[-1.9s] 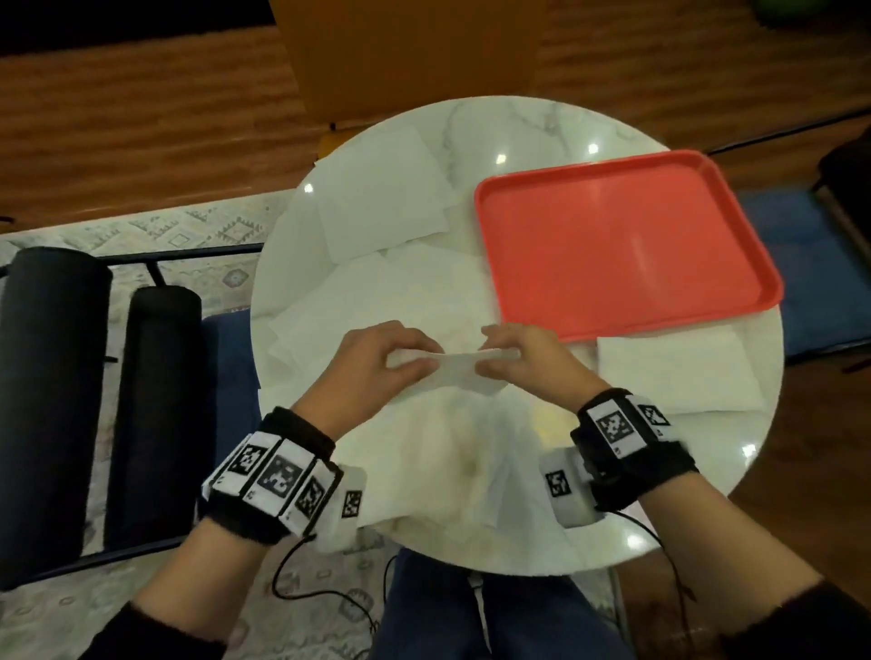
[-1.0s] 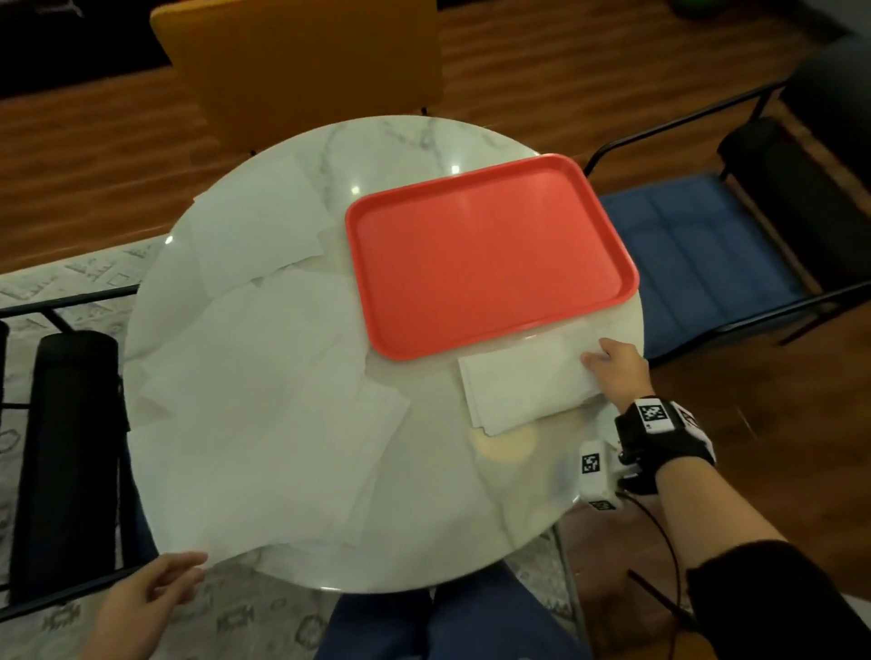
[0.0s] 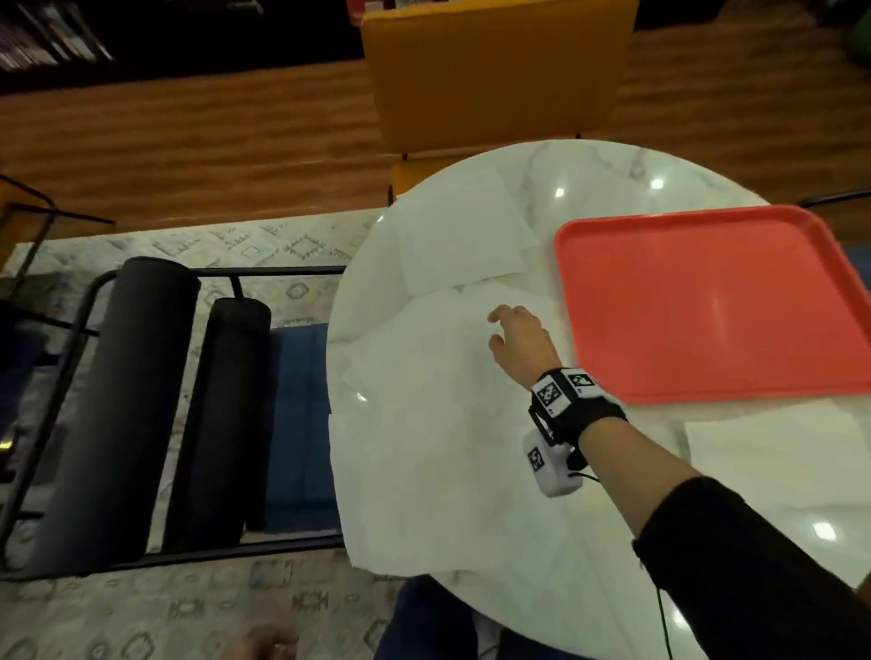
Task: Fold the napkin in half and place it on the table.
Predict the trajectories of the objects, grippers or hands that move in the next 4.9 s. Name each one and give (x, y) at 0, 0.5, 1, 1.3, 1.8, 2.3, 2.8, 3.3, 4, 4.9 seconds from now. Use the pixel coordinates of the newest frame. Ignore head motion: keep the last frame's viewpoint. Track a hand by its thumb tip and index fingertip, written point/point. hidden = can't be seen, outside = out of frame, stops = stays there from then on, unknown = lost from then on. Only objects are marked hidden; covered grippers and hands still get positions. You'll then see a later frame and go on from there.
white paper napkin: (449, 351) (452, 353) (456, 356) (459, 358) (478, 384) (492, 413) (489, 442) (475, 439) (556, 438) hidden

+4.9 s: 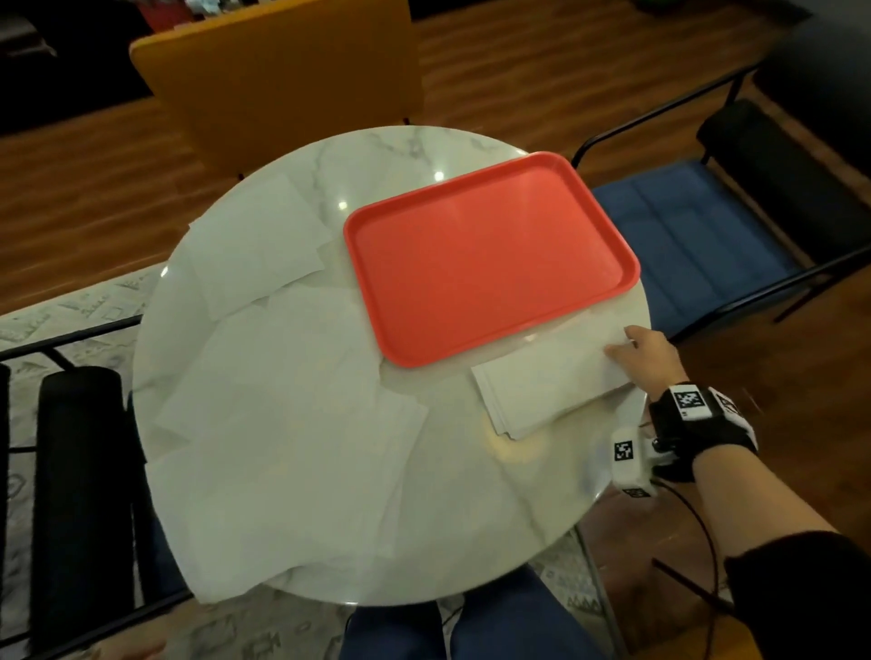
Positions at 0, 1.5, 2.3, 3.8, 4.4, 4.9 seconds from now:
white paper napkin: hidden (250, 442) (190, 418) (298, 435) (315, 421) (468, 375)

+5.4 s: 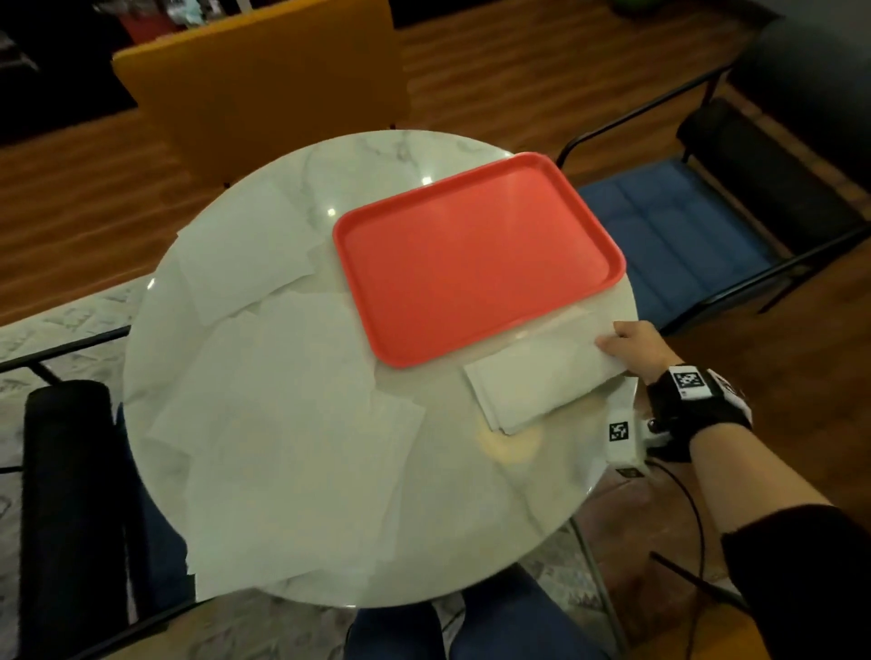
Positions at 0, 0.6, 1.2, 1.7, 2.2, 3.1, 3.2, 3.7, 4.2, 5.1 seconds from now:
white paper napkin: (511, 366) (562, 361) stops
white paper napkin: hidden (273, 372) hidden hidden (296, 360) (338, 397) (351, 380) (323, 408) (340, 434) (356, 432)

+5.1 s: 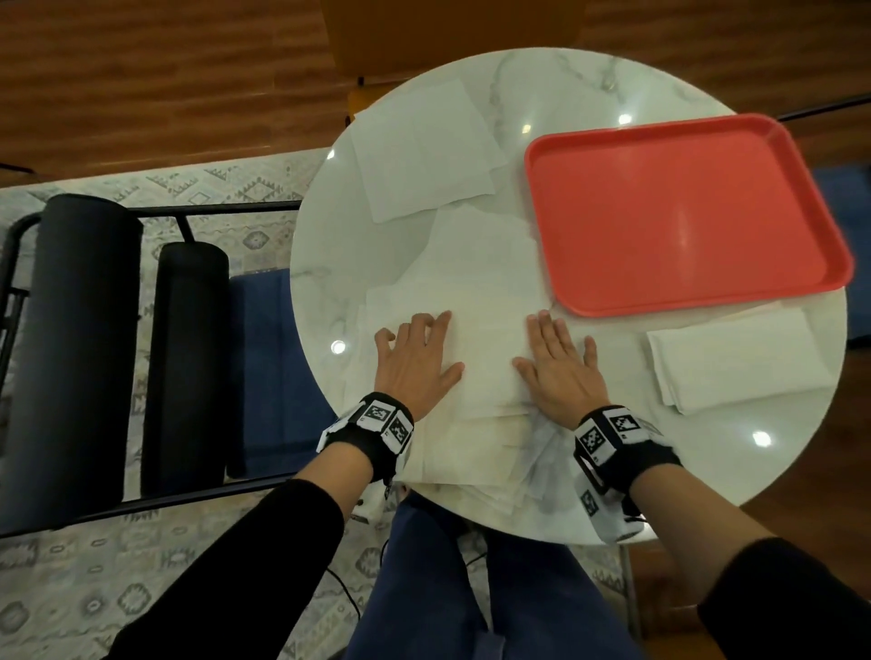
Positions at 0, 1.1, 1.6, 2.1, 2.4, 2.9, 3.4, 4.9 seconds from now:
white paper napkin: (487, 367) hidden hidden (740, 357) stops
white paper napkin: hidden hidden hidden (455, 355) (441, 352) (433, 334) (453, 348) (476, 373)

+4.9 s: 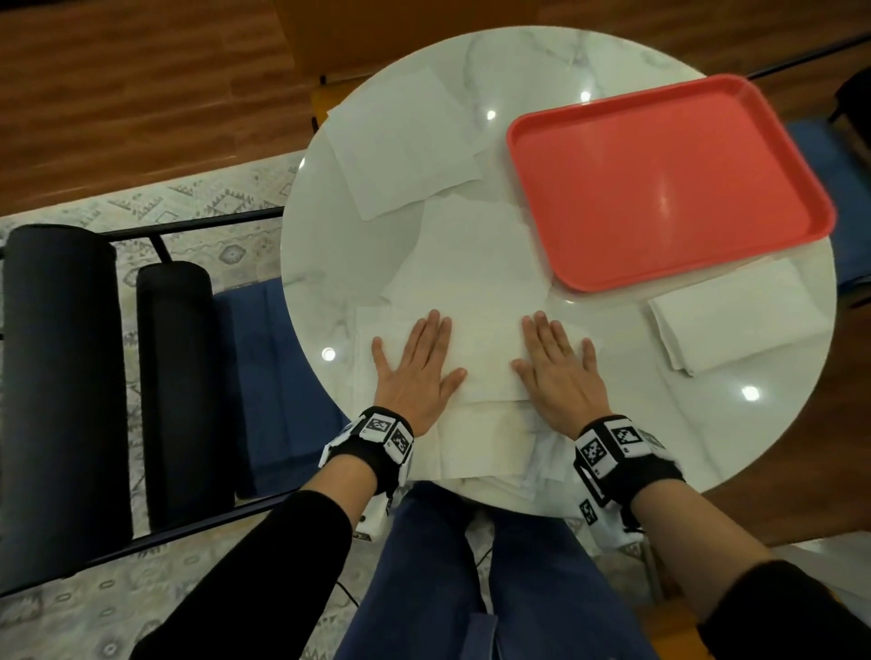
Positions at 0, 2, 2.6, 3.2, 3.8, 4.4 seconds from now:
white paper napkin: (486, 361) (741, 315) stops
white paper napkin: hidden (431, 391) (436, 387) (450, 372) (476, 344) (472, 357)
left hand: (462, 367)/(445, 320) (367, 584)/(373, 580) (314, 613)/(313, 615) (439, 335)/(425, 260) (415, 303)/(415, 308) (364, 355)/(403, 349)
right hand: (521, 359)/(529, 319) (725, 269)/(716, 247) (475, 339)/(484, 312) (441, 314)/(439, 308) (537, 286)/(535, 280) (539, 375)/(524, 364)

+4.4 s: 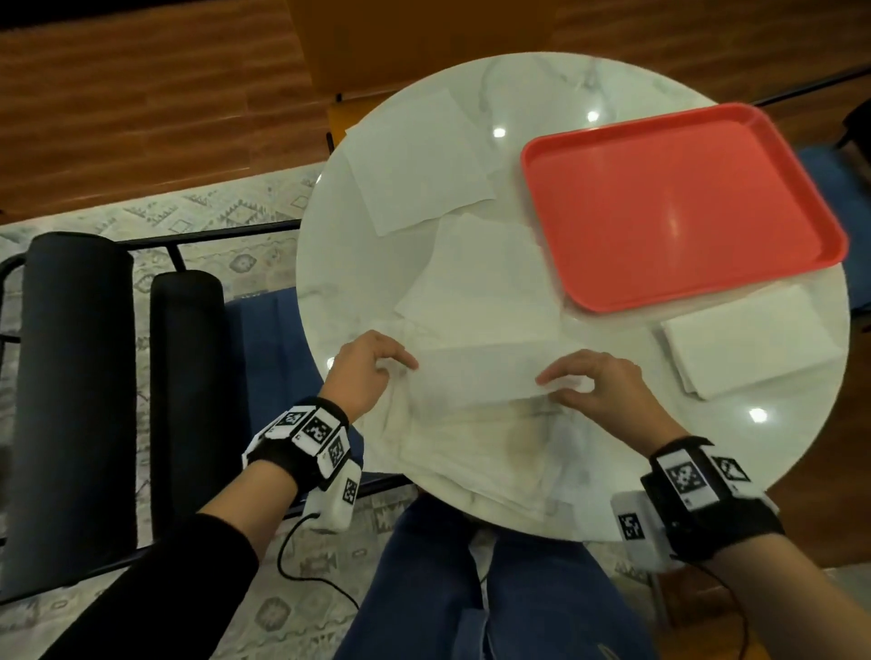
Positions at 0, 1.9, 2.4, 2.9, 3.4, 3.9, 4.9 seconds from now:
white paper napkin: (483, 374) (716, 352) (734, 346) (752, 341) stops
white paper napkin: hidden hidden hidden (453, 395) (453, 395) (453, 403) (481, 339)
left hand: (377, 371)/(415, 365) (509, 385)/(517, 377) unknown
right hand: (552, 395)/(537, 384) (820, 327)/(814, 326) unknown

